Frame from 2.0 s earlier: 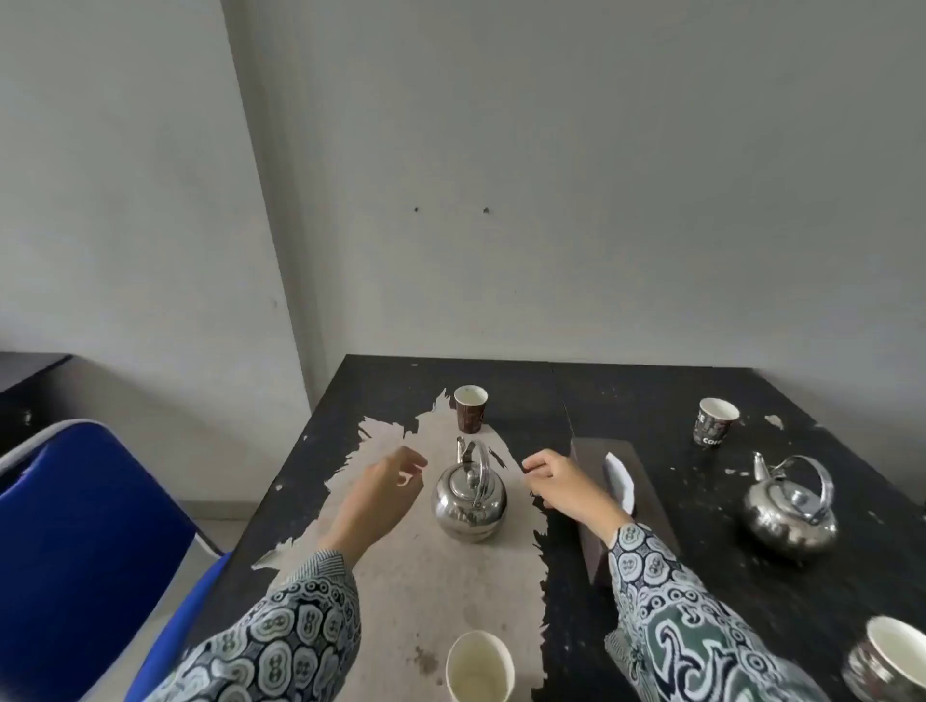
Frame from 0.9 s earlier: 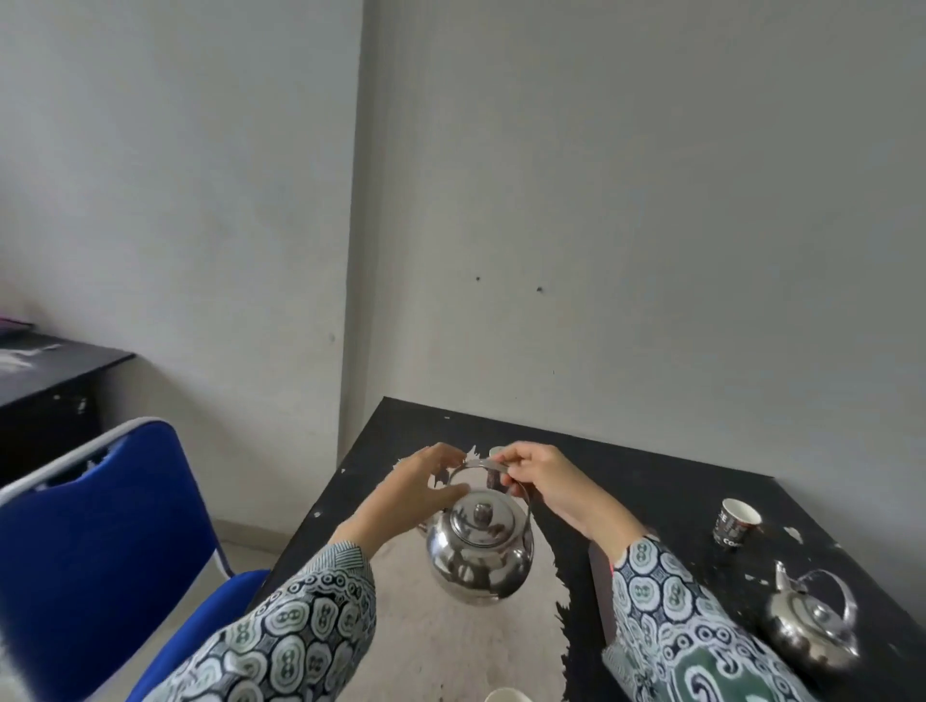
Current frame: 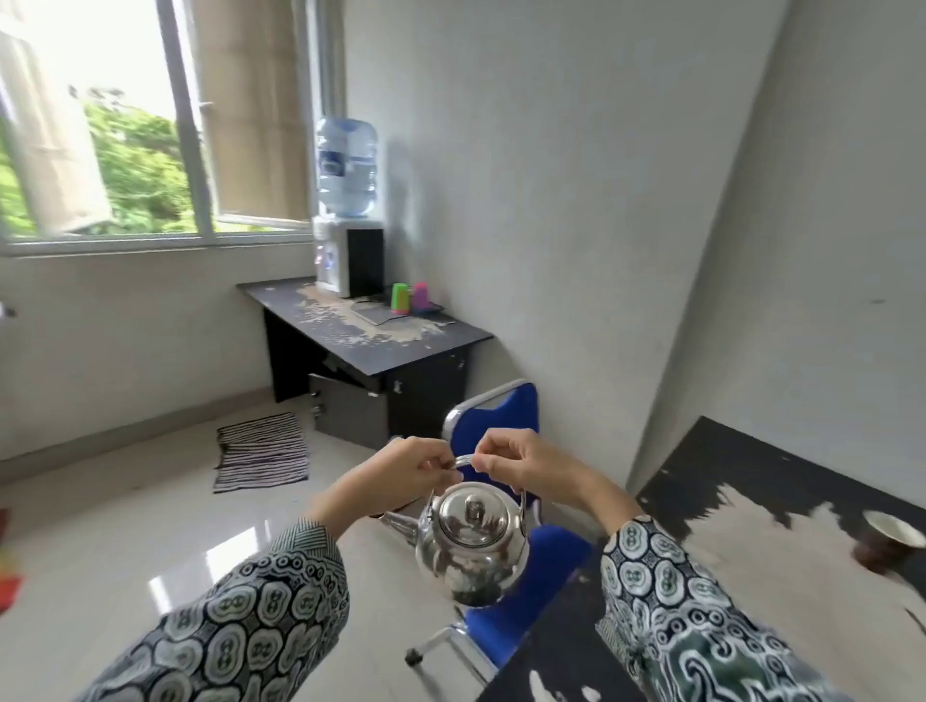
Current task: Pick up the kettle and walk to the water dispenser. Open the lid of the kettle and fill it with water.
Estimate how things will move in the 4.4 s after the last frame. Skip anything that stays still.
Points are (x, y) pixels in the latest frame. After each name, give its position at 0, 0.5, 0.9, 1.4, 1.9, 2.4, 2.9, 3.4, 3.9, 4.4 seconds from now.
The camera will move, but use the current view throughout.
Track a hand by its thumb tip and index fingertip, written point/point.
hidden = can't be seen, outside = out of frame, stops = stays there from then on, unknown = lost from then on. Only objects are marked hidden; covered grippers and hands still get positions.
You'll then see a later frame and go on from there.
stainless steel kettle: (472, 547) (280, 422) (261, 354) (270, 297) (266, 276) (271, 273) (293, 278) (301, 282) stops
round steel kettle lid with knob: (475, 515) (278, 399) (260, 338) (268, 281) (265, 263) (272, 261) (295, 266) (300, 274) stops
left hand: (462, 480)/(450, 485) (271, 378)/(255, 378) (258, 316)/(252, 318) (267, 260)/(265, 263) (263, 249)/(262, 248) (275, 251)/(275, 251) (293, 260)/(295, 257) (299, 278)/(305, 272) stops
right hand: (470, 463)/(476, 472) (269, 367)/(273, 370) (263, 314)/(265, 313) (280, 281)/(281, 280) (274, 262)/(270, 261) (279, 261)/(277, 261) (303, 270)/(303, 272) (309, 282)/(311, 282) (296, 273)/(301, 277) (303, 279)/(307, 275)

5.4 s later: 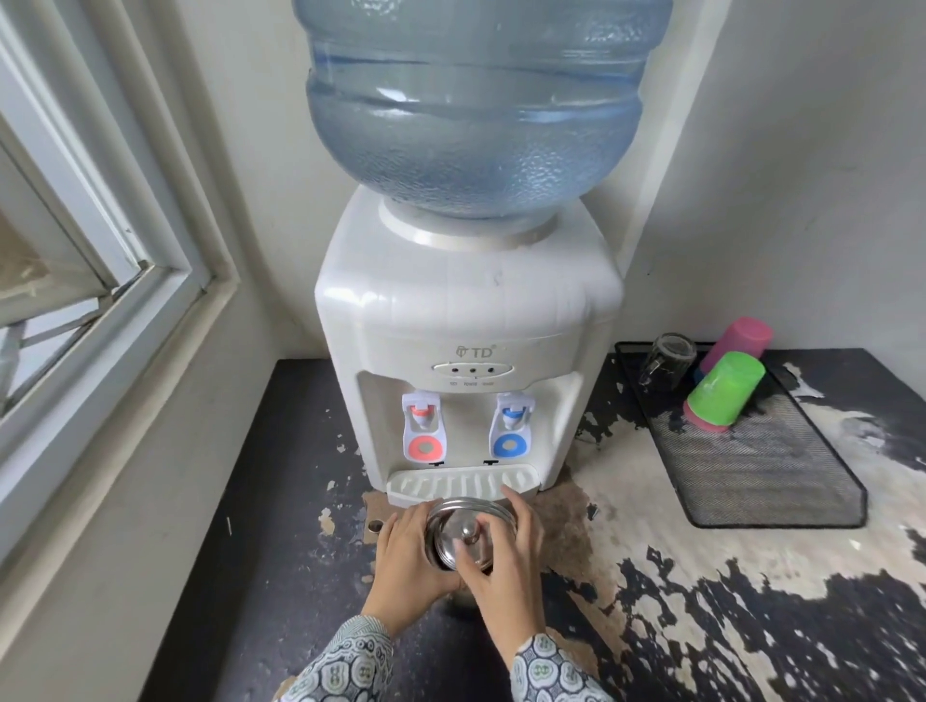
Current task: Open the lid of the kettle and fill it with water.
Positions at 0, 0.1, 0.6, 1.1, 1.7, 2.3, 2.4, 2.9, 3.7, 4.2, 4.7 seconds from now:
stainless steel kettle: (466, 544) (464, 545) (458, 547) (465, 546) (469, 560) (462, 570) (463, 570) (446, 606) (463, 587) (509, 514) (500, 492)
round steel kettle lid with knob: (467, 536) (465, 535) (462, 531) (469, 538) (565, 603) (574, 608) stops
left hand: (478, 568)/(455, 503) (478, 564)/(453, 500) (491, 572)/(449, 496) (490, 581)/(450, 497) (455, 515)/(453, 493) (453, 488)/(455, 489) (457, 490)/(457, 490) (433, 620)/(401, 579) (483, 651)/(417, 558) (542, 571)/(455, 471) (522, 522)/(472, 444)
right hand: (454, 545)/(470, 524) (455, 539)/(467, 523) (468, 522)/(463, 514) (468, 544)/(467, 529) (558, 610)/(566, 599) (500, 525)/(483, 505) (499, 533)/(481, 516) (492, 616)/(495, 603) (521, 560)/(501, 563) (558, 499)/(541, 497) (523, 447)/(529, 437)

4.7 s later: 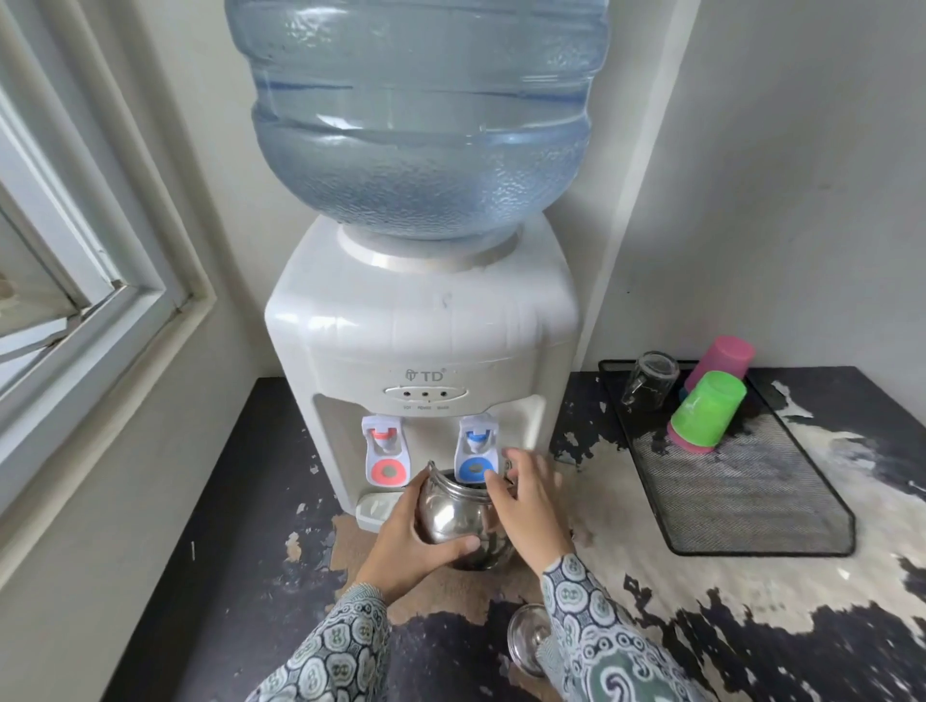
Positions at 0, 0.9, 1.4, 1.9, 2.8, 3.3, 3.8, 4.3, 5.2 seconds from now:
blue water dispenser tap lever: (475, 468) (491, 463) stops
left hand: (483, 550)/(439, 467) (481, 551)/(441, 467) (480, 548)/(440, 464) (479, 542)/(441, 465) (501, 537)/(426, 464) stops
right hand: (488, 470)/(497, 460) (514, 442)/(500, 476) (515, 485)/(502, 511) (514, 501)/(507, 502) (518, 519)/(509, 498) (513, 533)/(503, 499) (521, 497)/(514, 483) (521, 461)/(520, 472) (508, 461)/(512, 476)

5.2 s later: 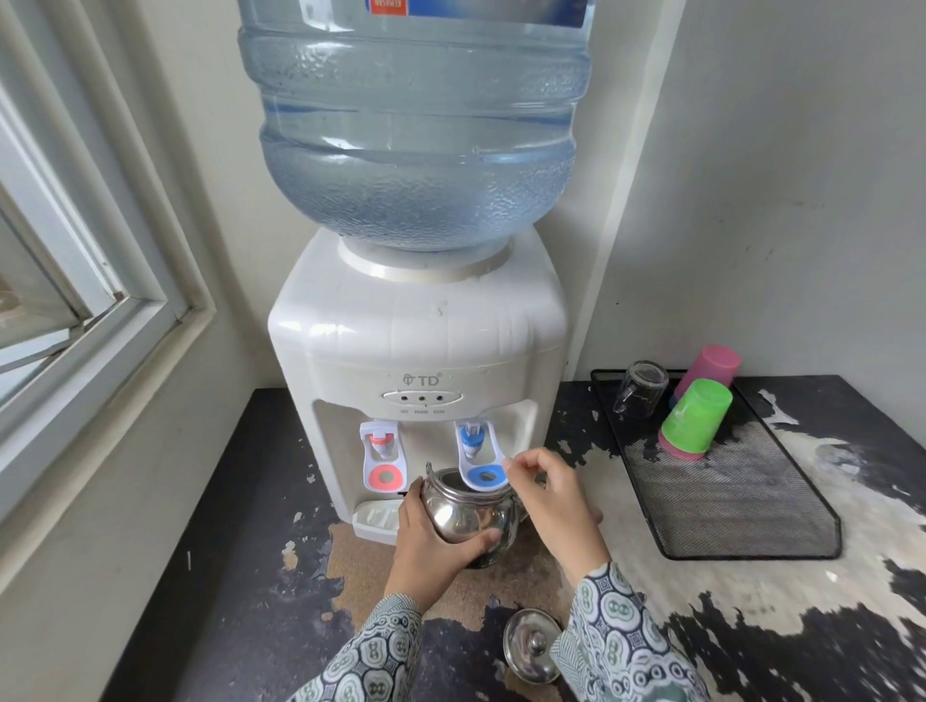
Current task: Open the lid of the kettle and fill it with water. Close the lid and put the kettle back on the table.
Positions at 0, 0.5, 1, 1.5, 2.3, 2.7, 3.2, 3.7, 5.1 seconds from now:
stainless steel kettle: (472, 514) (464, 514) (463, 530) (454, 556) (425, 626) (425, 627) (414, 634) (417, 633) (425, 633)
round steel kettle lid with knob: (532, 644) (532, 644) (532, 644) (532, 644) (523, 659) (538, 630) (399, 632) (398, 643) (415, 638)
left hand: (502, 537)/(424, 473) (503, 540)/(426, 473) (499, 575)/(423, 499) (489, 615)/(411, 519) outside/(376, 591) outside/(374, 594) outside/(375, 592) outside/(374, 593) (384, 600)/(406, 606)
right hand: (501, 464)/(506, 478) (502, 475)/(498, 477) (502, 482)/(514, 479) (472, 569)/(487, 523) (518, 623)/(521, 606) (538, 628)/(551, 610) (420, 610)/(419, 580) (414, 622)/(411, 587) (453, 608)/(468, 570)

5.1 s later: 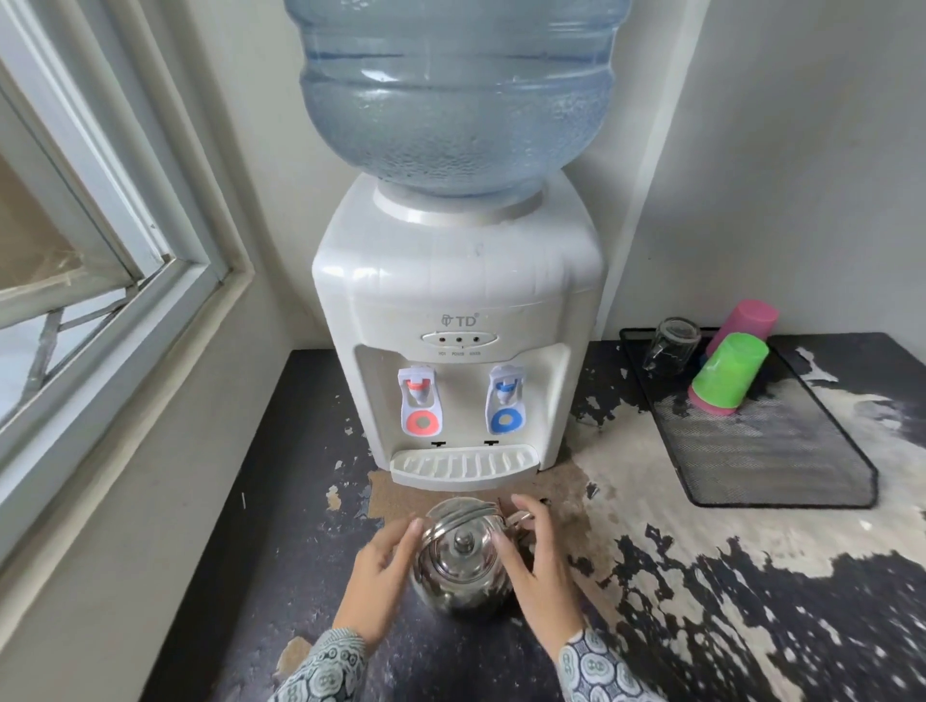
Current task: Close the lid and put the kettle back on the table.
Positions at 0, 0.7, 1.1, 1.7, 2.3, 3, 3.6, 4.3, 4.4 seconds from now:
stainless steel kettle: (464, 559) (498, 678) outside hidden hidden hidden hidden hidden hidden
round steel kettle lid with knob: (463, 541) (496, 659) outside hidden hidden hidden hidden hidden hidden
left hand: (426, 527)/(446, 534) (448, 647)/(498, 640) outside unknown
right hand: (490, 539)/(503, 506) (511, 600)/(482, 653) outside unknown

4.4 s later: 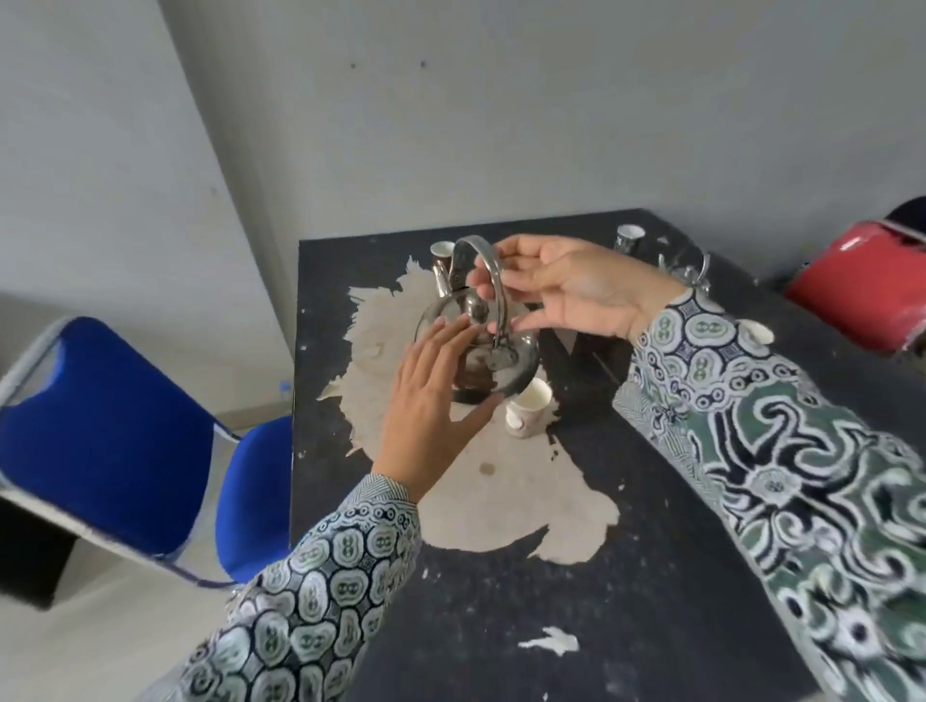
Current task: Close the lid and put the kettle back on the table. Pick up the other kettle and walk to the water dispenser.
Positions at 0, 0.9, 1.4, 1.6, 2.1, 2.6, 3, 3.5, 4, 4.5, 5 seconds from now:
stainless steel kettle: (477, 347) (479, 291) (471, 333) stops
round steel kettle lid with knob: (473, 314) (476, 273) (469, 316) (469, 315) (471, 314) (471, 314) (471, 314) (471, 314) (471, 314) hidden hidden
stainless steel kettle: (686, 275) (686, 275) (686, 275) (686, 275) (686, 275) (686, 275) (686, 275) (696, 282) (716, 216) (633, 291) outside
left hand: (504, 396)/(476, 328) (484, 313)/(480, 270) (476, 350)/(474, 316) (473, 347)/(475, 314) (454, 291)/(470, 288) (628, 195)/(645, 197) (686, 251)/(695, 250) (667, 272)/(673, 270) (700, 179)/(686, 160) (586, 193)/(597, 240) outside
right hand: (499, 283)/(474, 264) (487, 243)/(478, 244) (481, 295)/(474, 297) (485, 300)/(476, 299) (535, 290)/(522, 296) (746, 207)/(733, 206) (730, 250)/(722, 255) (698, 246)/(690, 249) (725, 160)/(727, 171) (622, 198)/(634, 221) outside

